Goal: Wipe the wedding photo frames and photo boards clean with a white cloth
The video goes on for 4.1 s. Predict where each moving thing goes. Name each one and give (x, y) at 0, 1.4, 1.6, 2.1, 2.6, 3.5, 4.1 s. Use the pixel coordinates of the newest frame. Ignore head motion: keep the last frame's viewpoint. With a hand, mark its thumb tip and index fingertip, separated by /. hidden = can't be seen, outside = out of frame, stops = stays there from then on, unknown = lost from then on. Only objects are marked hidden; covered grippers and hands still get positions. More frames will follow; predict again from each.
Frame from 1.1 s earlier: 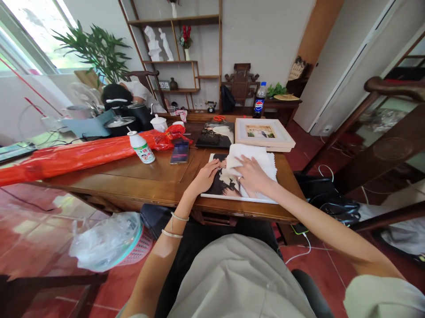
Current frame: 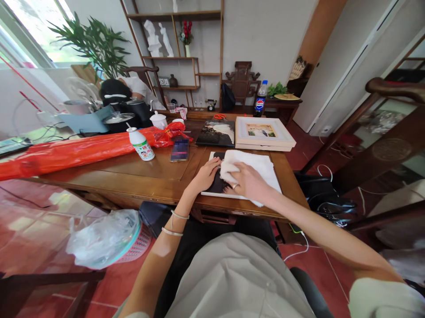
white cloth: (248, 171) (248, 163) (242, 188) (247, 157) (246, 173) (253, 164) (242, 185)
right hand: (230, 182)/(227, 177) (235, 175)/(227, 171) (232, 206)/(223, 199) (234, 168)/(228, 164) (236, 189)/(228, 184) (242, 175)/(235, 171) (239, 206)/(231, 201)

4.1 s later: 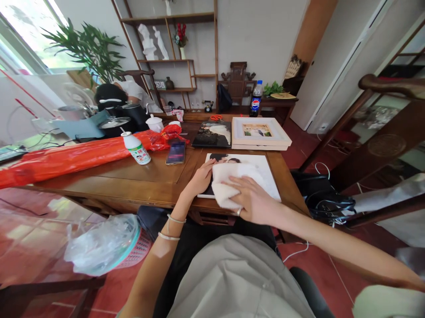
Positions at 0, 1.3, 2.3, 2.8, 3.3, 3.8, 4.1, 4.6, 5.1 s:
white cloth: (238, 185) (261, 160) (258, 167) (256, 164) (252, 188) (253, 157) (249, 173) (253, 157) (234, 181)
right hand: (236, 208)/(227, 203) (252, 169)/(249, 167) (252, 181)/(248, 180) (247, 180)/(247, 178) (255, 200)/(246, 201) (244, 171)/(243, 169) (244, 192)/(234, 188) (244, 168)/(240, 166) (234, 202)/(224, 196)

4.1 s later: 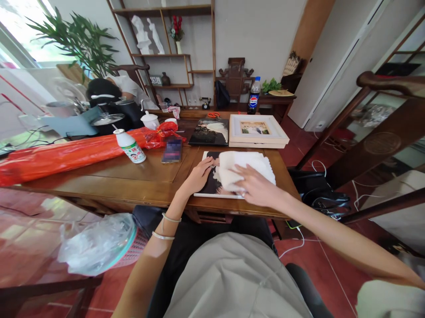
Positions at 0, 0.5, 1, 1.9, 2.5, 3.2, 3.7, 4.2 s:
white cloth: (246, 171) (250, 155) (230, 180) (233, 174) (222, 150) (235, 182) (238, 152) (233, 184)
right hand: (241, 191)/(231, 187) (241, 166)/(237, 164) (231, 201)/(220, 194) (219, 192)/(216, 188) (214, 156)/(207, 149) (229, 206)/(218, 197) (229, 165)/(221, 164) (229, 205)/(218, 200)

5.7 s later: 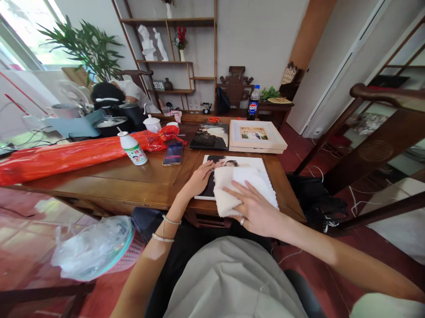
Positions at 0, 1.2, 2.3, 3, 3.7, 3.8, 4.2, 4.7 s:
white cloth: (243, 190) (255, 163) (249, 178) (254, 168) (244, 168) (234, 178) (237, 170) (240, 177)
right hand: (237, 212)/(226, 211) (245, 172)/(244, 170) (243, 193)/(236, 191) (241, 181)/(235, 178) (224, 178)/(225, 177) (211, 197)/(216, 193) (221, 183)/(218, 179) unknown

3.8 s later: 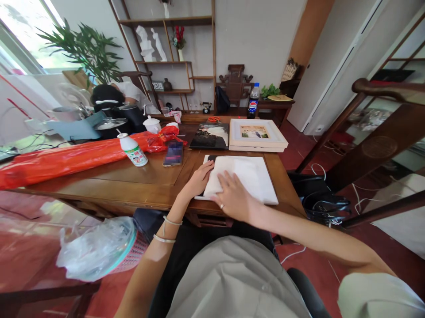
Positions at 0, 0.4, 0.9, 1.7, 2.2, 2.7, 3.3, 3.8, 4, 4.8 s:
white cloth: (234, 178) (237, 170) (240, 176) (247, 188) (262, 166) (255, 168) (256, 192) (254, 160) (255, 165) (252, 159)
right hand: (212, 197)/(216, 193) (221, 184)/(218, 179) unknown

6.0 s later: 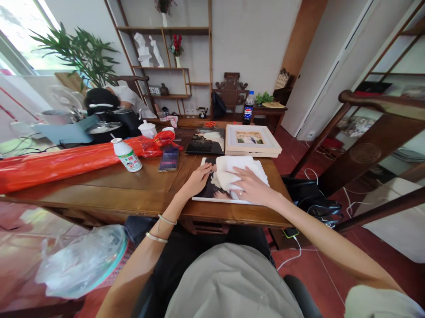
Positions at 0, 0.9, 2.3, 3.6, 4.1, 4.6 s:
white cloth: (241, 174) (238, 171) (238, 161) (250, 178) (248, 163) (246, 188)
right hand: (236, 189)/(228, 188) (229, 183)/(223, 178) (232, 167)/(226, 161) (248, 194)/(241, 193) (242, 172)/(237, 169) (246, 206)/(238, 205)

